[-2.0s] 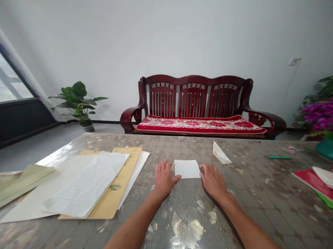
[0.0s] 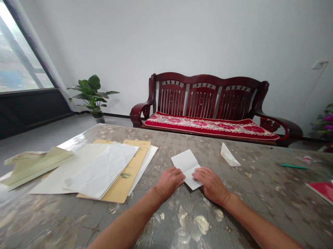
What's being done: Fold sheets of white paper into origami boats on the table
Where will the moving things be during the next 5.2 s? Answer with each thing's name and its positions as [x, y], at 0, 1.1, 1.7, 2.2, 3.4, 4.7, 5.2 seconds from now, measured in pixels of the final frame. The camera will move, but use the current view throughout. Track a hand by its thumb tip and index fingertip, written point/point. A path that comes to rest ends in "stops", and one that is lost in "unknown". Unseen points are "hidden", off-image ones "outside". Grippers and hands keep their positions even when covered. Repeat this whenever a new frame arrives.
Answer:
left hand: [185, 182]/[182, 181] [177, 176]/[181, 175] [177, 179]/[185, 175] [176, 179]/[184, 176] [182, 185]/[184, 181] [179, 179]/[186, 173] [189, 186]/[193, 181]
right hand: [201, 181]/[193, 180] [196, 175]/[198, 180] [197, 173]/[198, 176] [196, 172]/[198, 176] [194, 188]/[191, 173] [193, 184]/[190, 169] [193, 182]/[190, 169]

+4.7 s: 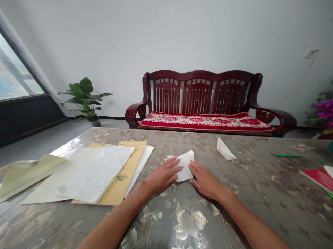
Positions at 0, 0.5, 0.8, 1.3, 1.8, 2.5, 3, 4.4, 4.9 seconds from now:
left hand: [175, 177]/[183, 170] [186, 183]/[190, 178] [187, 179]/[189, 179] [186, 171]/[185, 173] [185, 170]/[182, 170] [185, 169]/[181, 167] [178, 163]/[178, 166] [177, 163]/[176, 161] [190, 172]/[191, 162]
right hand: [190, 181]/[187, 166] [190, 178]/[187, 166] [190, 179]/[187, 169] [197, 177]/[189, 176] [195, 177]/[189, 177] [191, 175]/[190, 176] [191, 176]/[188, 173] [187, 181]/[184, 170] [187, 180]/[184, 170]

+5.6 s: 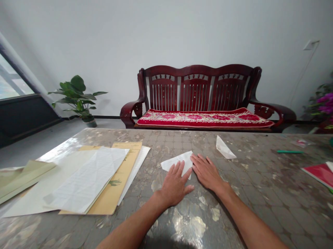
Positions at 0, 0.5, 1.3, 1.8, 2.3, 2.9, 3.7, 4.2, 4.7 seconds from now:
folded white lined paper: [181, 164] [183, 166] [182, 167] [184, 167] stops
left hand: [193, 188]/[192, 169] [185, 181]/[191, 178] [183, 175]/[182, 162] [184, 176]/[186, 165] [186, 181]/[187, 168] [185, 182]/[188, 171] [181, 173]/[186, 173] [186, 181]/[186, 174] [185, 181]/[187, 174]
right hand: [194, 166]/[190, 158] [194, 171]/[190, 164] [193, 171]/[189, 163] [203, 161]/[198, 161] [207, 161]/[202, 162] [200, 163]/[198, 162] [195, 166]/[191, 163] [201, 166]/[196, 161] [205, 164]/[197, 161]

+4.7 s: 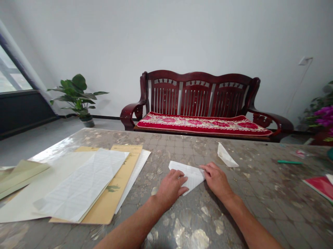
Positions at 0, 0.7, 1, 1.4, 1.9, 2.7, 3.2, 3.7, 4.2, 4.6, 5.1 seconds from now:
left hand: [187, 189]/[188, 182] [185, 186]/[188, 183] [182, 182]/[187, 175] [179, 176]/[179, 175] [176, 174]/[176, 175] [169, 170]/[173, 170] [171, 170]/[173, 171] [169, 171]/[175, 167] [193, 195]/[194, 178] [192, 196]/[191, 176] [191, 195]/[190, 176]
right hand: [207, 172]/[198, 168] [195, 175]/[194, 173] [193, 176]/[191, 176] [193, 175]/[192, 176] [198, 176]/[196, 178] [203, 182]/[198, 180] [203, 182]/[198, 180] [204, 184]/[197, 179] [203, 184]/[198, 180] [208, 186]/[200, 180] [197, 187]/[193, 174]

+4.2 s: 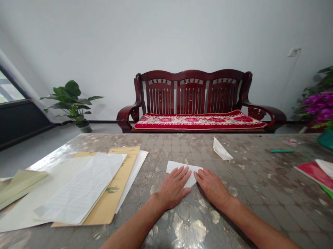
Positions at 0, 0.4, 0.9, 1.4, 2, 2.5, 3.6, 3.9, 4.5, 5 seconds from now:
folded white lined paper: [184, 174] [184, 174] [184, 174] [184, 175] [185, 177] [185, 157] [183, 166] stops
left hand: [190, 190]/[191, 173] [189, 191]/[188, 172] [188, 190]/[187, 172] [174, 177]/[175, 171] [177, 178]/[180, 163] [176, 158]/[176, 159] [172, 169]/[170, 174] [167, 169]/[166, 174] stops
right hand: [199, 178]/[195, 175] [204, 180]/[197, 175] [194, 182]/[189, 170] [200, 176]/[199, 177] [197, 179]/[194, 171] [195, 156]/[195, 157] [199, 169]/[200, 173] stops

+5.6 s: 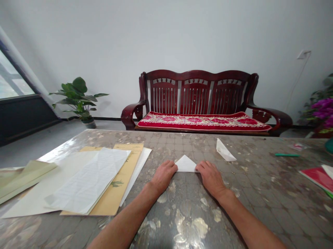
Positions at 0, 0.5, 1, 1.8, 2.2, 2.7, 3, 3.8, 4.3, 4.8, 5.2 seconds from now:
folded white lined paper: [185, 165] [185, 165] [185, 165] [186, 165] [187, 165] [190, 162] [194, 165] [190, 178] [188, 186] [190, 190] [191, 192]
left hand: [176, 172]/[176, 174] [187, 186]/[188, 170] [184, 184]/[183, 170] [172, 164]/[171, 158] [179, 171]/[179, 162] [180, 165]/[180, 166] [186, 165]/[185, 172] [194, 165]/[194, 164] [192, 169]/[195, 171] [195, 169]/[197, 170] [198, 167]/[196, 170]
right hand: [200, 170]/[198, 171] [198, 179]/[190, 169] [193, 181]/[192, 171] [205, 169]/[206, 165] [203, 171]/[200, 161] [204, 162]/[203, 153] [206, 164]/[205, 153] [202, 166]/[201, 161] [203, 167]/[200, 165] stops

